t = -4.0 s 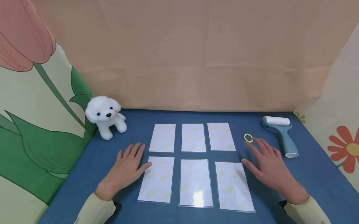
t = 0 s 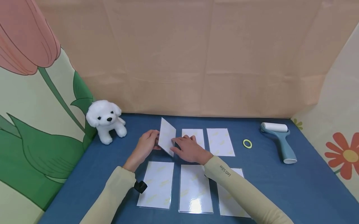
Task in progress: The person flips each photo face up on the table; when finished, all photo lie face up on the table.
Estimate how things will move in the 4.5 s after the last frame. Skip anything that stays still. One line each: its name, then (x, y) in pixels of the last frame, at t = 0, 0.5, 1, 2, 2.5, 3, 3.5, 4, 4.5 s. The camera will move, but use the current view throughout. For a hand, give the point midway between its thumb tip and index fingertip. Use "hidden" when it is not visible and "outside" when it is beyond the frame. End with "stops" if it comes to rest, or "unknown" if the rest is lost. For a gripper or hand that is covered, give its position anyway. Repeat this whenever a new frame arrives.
sunset coast photo: (167, 137) (175, 136) (180, 137) (179, 132) (177, 132) (175, 132) (173, 133) (172, 134) (169, 136)
left hand: (157, 133) (170, 133) (175, 140) (167, 139) (166, 141) (164, 142) (162, 143) (161, 143) (158, 146)
right hand: (169, 145) (175, 136) (180, 137) (188, 134) (186, 136) (184, 140) (182, 143) (181, 144) (177, 147)

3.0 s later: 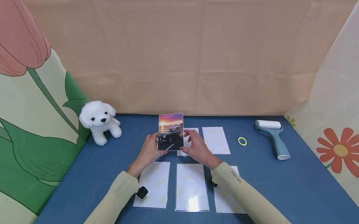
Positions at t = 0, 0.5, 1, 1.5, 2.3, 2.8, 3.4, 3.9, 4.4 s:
sunset coast photo: (171, 132) (169, 133) (168, 133) (164, 136) (161, 140) stops
left hand: (160, 142) (158, 143) (157, 143) (153, 146) (150, 149) (150, 150) (150, 151) (150, 147) (159, 140)
right hand: (179, 139) (177, 142) (177, 143) (173, 146) (170, 149) (169, 150) (169, 151) (170, 149) (176, 141)

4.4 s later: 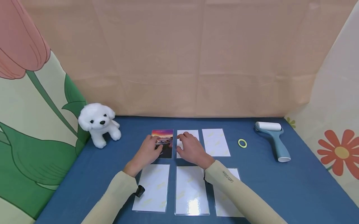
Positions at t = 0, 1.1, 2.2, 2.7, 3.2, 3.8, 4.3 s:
penguin photo: (188, 141) (188, 141) (188, 141) (192, 141) (201, 139) (208, 138) (206, 139)
left hand: (159, 142) (175, 153) (178, 152) (180, 139) (193, 134) (203, 144) (203, 145)
right hand: (175, 143) (199, 148) (199, 151) (198, 150) (199, 142) (208, 137) (207, 138)

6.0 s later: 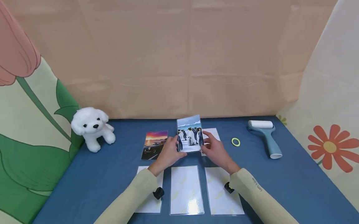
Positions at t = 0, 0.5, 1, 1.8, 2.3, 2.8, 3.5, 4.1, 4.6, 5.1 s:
penguin photo: (190, 134) (187, 138) (185, 143) stops
left hand: (180, 144) (176, 148) (174, 152) (173, 155) (173, 157) (173, 157) (182, 151) (193, 152) (198, 156) (199, 157)
right hand: (199, 139) (195, 146) (193, 150) (191, 152) (192, 153) (192, 154) (199, 145) (219, 145) (221, 149) (221, 149)

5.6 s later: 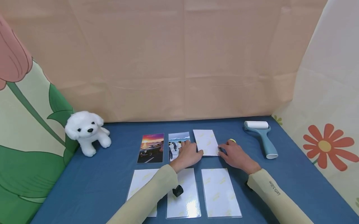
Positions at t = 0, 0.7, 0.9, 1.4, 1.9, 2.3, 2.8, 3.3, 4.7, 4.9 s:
raccoon in greenery photo: (206, 142) (216, 138) (217, 136) (221, 134) (219, 132) (215, 130) (211, 132) (208, 136) (207, 143) (207, 143)
left hand: (197, 153) (212, 135) (216, 137) (220, 145) (219, 145) (214, 143) (198, 139) (199, 145) (200, 160) (200, 160)
right hand: (217, 151) (217, 140) (219, 139) (221, 136) (225, 131) (224, 131) (221, 136) (218, 142) (216, 151) (216, 151)

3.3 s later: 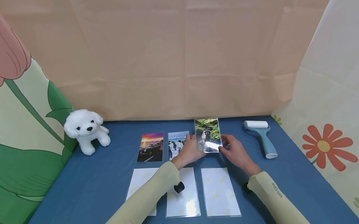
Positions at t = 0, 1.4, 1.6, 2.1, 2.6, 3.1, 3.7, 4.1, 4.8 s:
raccoon in greenery photo: (208, 135) (207, 142) stops
left hand: (198, 144) (200, 159) (200, 159) (200, 159) (196, 147) (186, 150) (173, 160) (164, 167) (147, 176)
right hand: (218, 141) (216, 150) (215, 151) (215, 151) (214, 147) (209, 151) (199, 159) (189, 168) (169, 185)

